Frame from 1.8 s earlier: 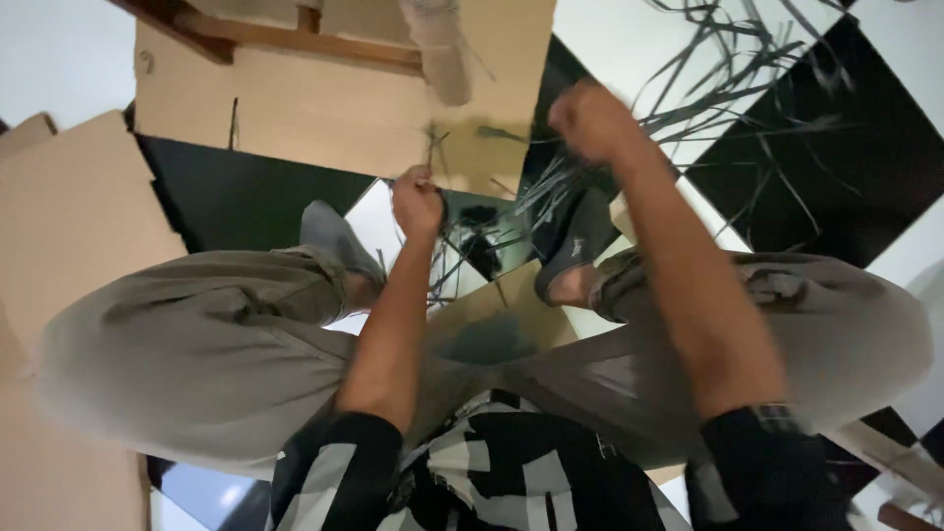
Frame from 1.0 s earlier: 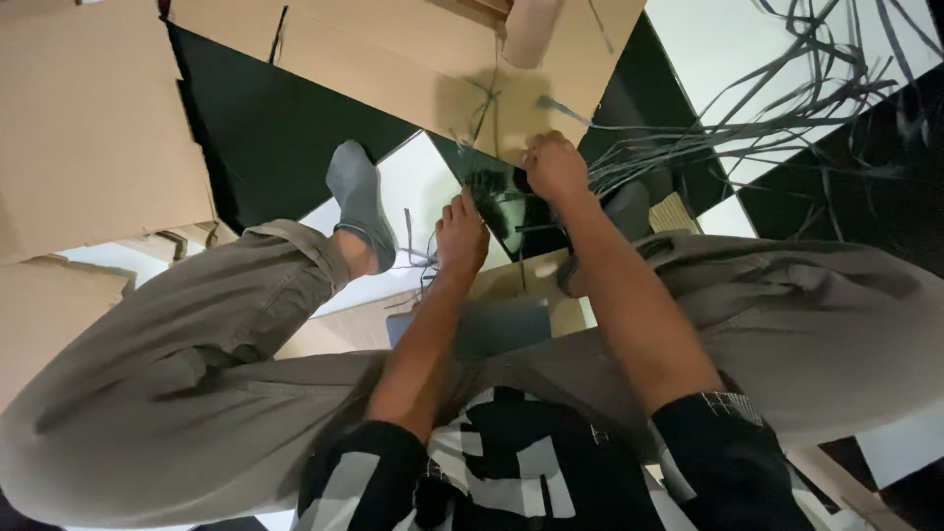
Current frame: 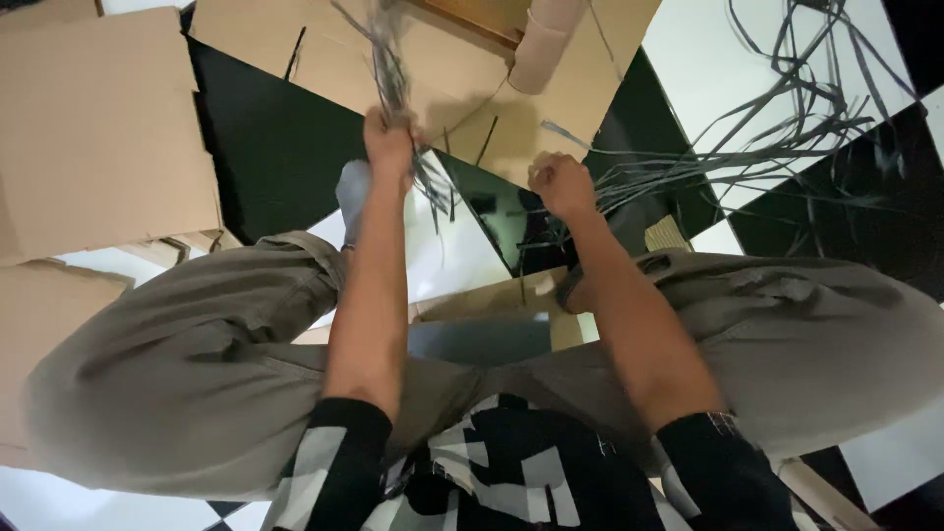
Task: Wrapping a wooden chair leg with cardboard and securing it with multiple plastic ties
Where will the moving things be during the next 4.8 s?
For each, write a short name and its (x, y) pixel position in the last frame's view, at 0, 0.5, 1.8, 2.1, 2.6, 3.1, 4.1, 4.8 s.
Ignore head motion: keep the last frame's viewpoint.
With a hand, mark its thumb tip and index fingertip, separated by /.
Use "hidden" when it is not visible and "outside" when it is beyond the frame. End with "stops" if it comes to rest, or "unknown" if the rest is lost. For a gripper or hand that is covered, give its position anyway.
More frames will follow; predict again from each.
bundle of short grey plastic ties: (401, 125) (433, 152) (416, 131) stops
single grey plastic tie: hidden hidden (505, 105) (506, 121) (511, 120) (517, 101) (610, 89) (574, 34)
left hand: (405, 113)/(398, 113) (420, 144)/(425, 134) (509, 110)/(503, 99) (495, 103)/(486, 92) (479, 86)/(474, 88) (514, 101)/(509, 102) (558, 43)/outside (543, 60)/outside
right hand: (542, 172)/(546, 176) (541, 176)/(545, 188) (524, 122)/(511, 117) (526, 131)/(519, 145) (551, 140)/(549, 155) (534, 114)/(526, 112) (627, 92)/(612, 102) (583, 23)/(571, 8)

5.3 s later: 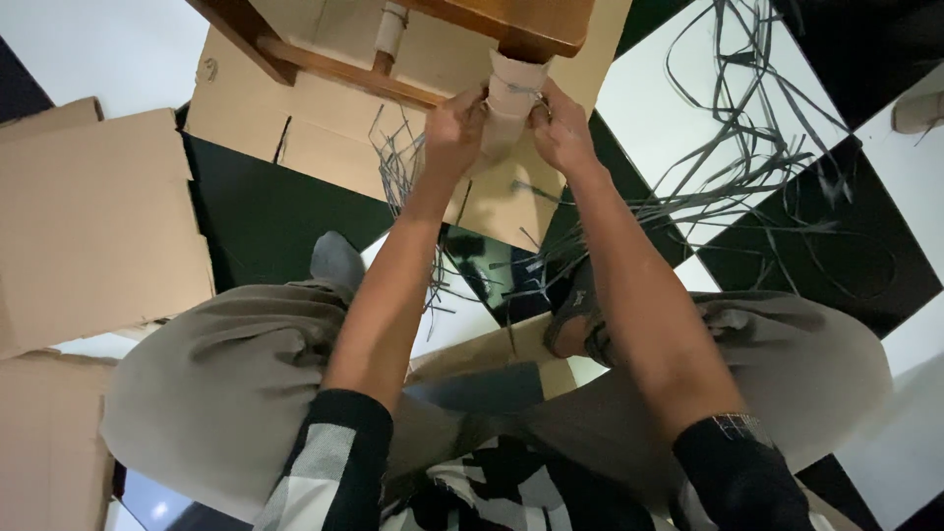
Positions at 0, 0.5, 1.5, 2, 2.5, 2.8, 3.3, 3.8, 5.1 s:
single grey plastic tie: (516, 112) (505, 118) (512, 120) (512, 125) (504, 125) (509, 126) (513, 133) (516, 130) (515, 124)
left hand: (479, 109)/(487, 83) (467, 126)/(467, 122) (479, 126)/(480, 120) (498, 133)/(501, 127) (502, 135)/(504, 125) (507, 134)/(505, 127) (521, 152)/(520, 144) (510, 152)/(513, 139) (509, 128)/(512, 125)
right hand: (540, 109)/(524, 79) (546, 112)/(537, 105) (560, 112)/(557, 111) (542, 138)/(528, 135) (510, 150)/(504, 158) (498, 159)/(501, 170) (524, 127)/(528, 123) stops

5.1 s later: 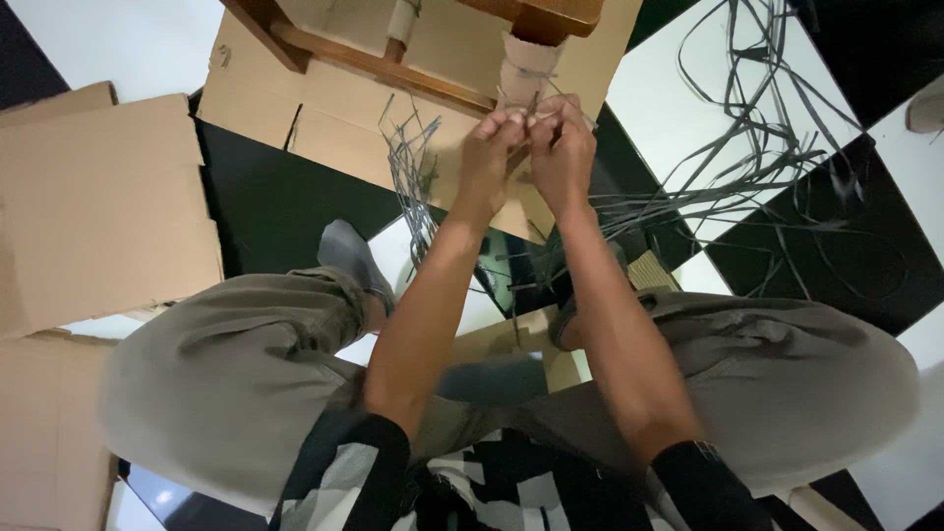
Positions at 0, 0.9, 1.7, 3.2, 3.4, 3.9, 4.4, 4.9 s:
left hand: (519, 118)/(522, 115) (521, 127)/(514, 120) (505, 122)/(507, 118) (531, 129)/(528, 123) (530, 134)/(528, 126) (531, 143)/(531, 132) (526, 143)/(527, 133) (522, 124)/(524, 120)
right hand: (540, 113)/(537, 113) (538, 117)/(529, 106) (562, 111)/(563, 111) (535, 130)/(531, 148) (532, 135)/(531, 147) (539, 118)/(533, 124) (536, 120)/(532, 117) (534, 117)/(531, 113)

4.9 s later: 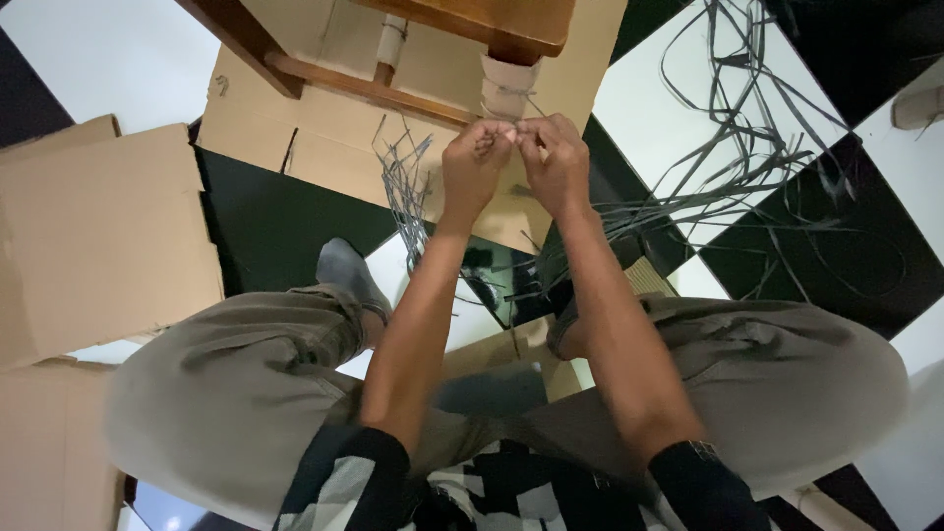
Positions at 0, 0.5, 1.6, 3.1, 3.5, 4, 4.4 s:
right hand: (520, 131)/(518, 126) (522, 125)/(518, 130) (525, 126)/(525, 130) (522, 132)/(517, 129) (522, 132)/(517, 133) (525, 132)/(519, 131) (537, 131)/(543, 118)

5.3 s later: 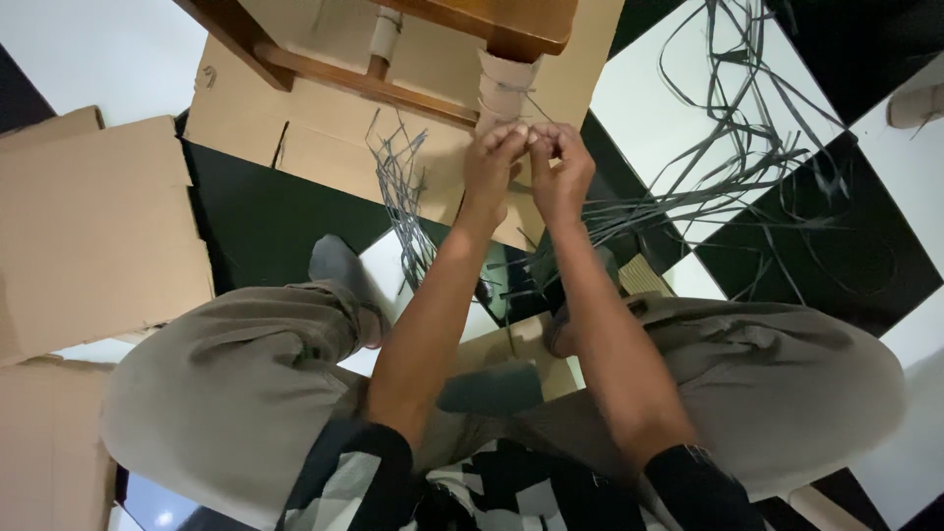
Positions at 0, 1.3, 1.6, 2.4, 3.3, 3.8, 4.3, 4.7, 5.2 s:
single grey plastic tie: (519, 124) (514, 120) (514, 121) (504, 112) stops
single grey plastic tie: hidden hidden hidden hidden hidden hidden (431, 150) (483, 185) (497, 210)
left hand: (522, 132)/(520, 129) (522, 129)/(517, 131) (521, 134)/(523, 141) (454, 199)/(449, 204) (428, 207)/(424, 193) (432, 183)/(422, 161) (428, 167)/(430, 165) (473, 190)/(471, 184) (480, 226)/(483, 216)
right hand: (532, 134)/(533, 135) (524, 137)/(523, 144) (529, 144)/(525, 154) (510, 199)/(511, 198) (500, 231)/(505, 232) (498, 235)/(504, 233) (494, 229)/(496, 229) (503, 185)/(496, 185) (531, 168)/(525, 169)

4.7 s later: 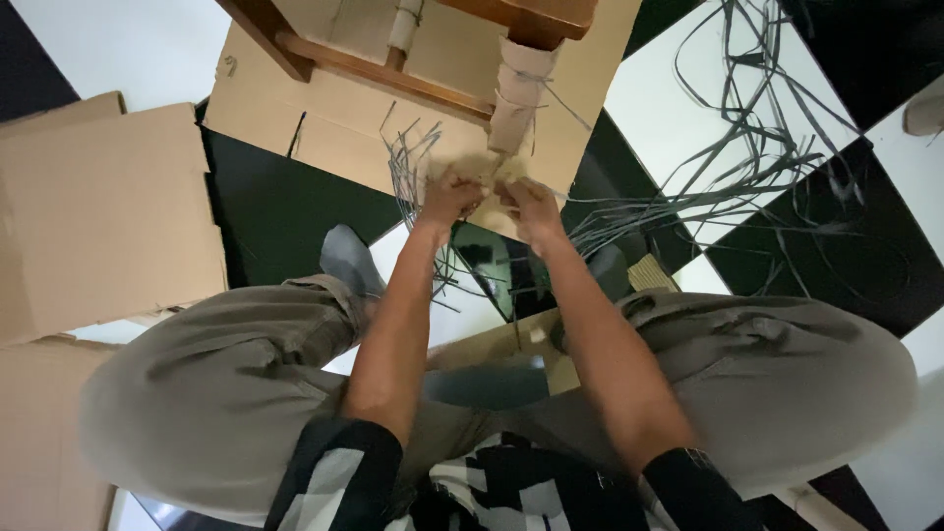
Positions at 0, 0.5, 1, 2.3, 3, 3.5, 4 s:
single grey plastic tie: (491, 183) (504, 209) (579, 117) (550, 86) (527, 138) (532, 138) (532, 151)
left hand: (481, 188)/(479, 181) (487, 225)/(490, 214) (463, 210)/(460, 199) (489, 84)/(506, 82) (475, 145)/(474, 156) (476, 150)/(479, 151) (493, 172)/(495, 165)
right hand: (511, 184)/(504, 184) (541, 167)/(534, 167) (579, 138)/(576, 143) (552, 87)/(545, 81) (548, 146)/(544, 153) (540, 161)/(537, 159) (530, 187)/(527, 179)

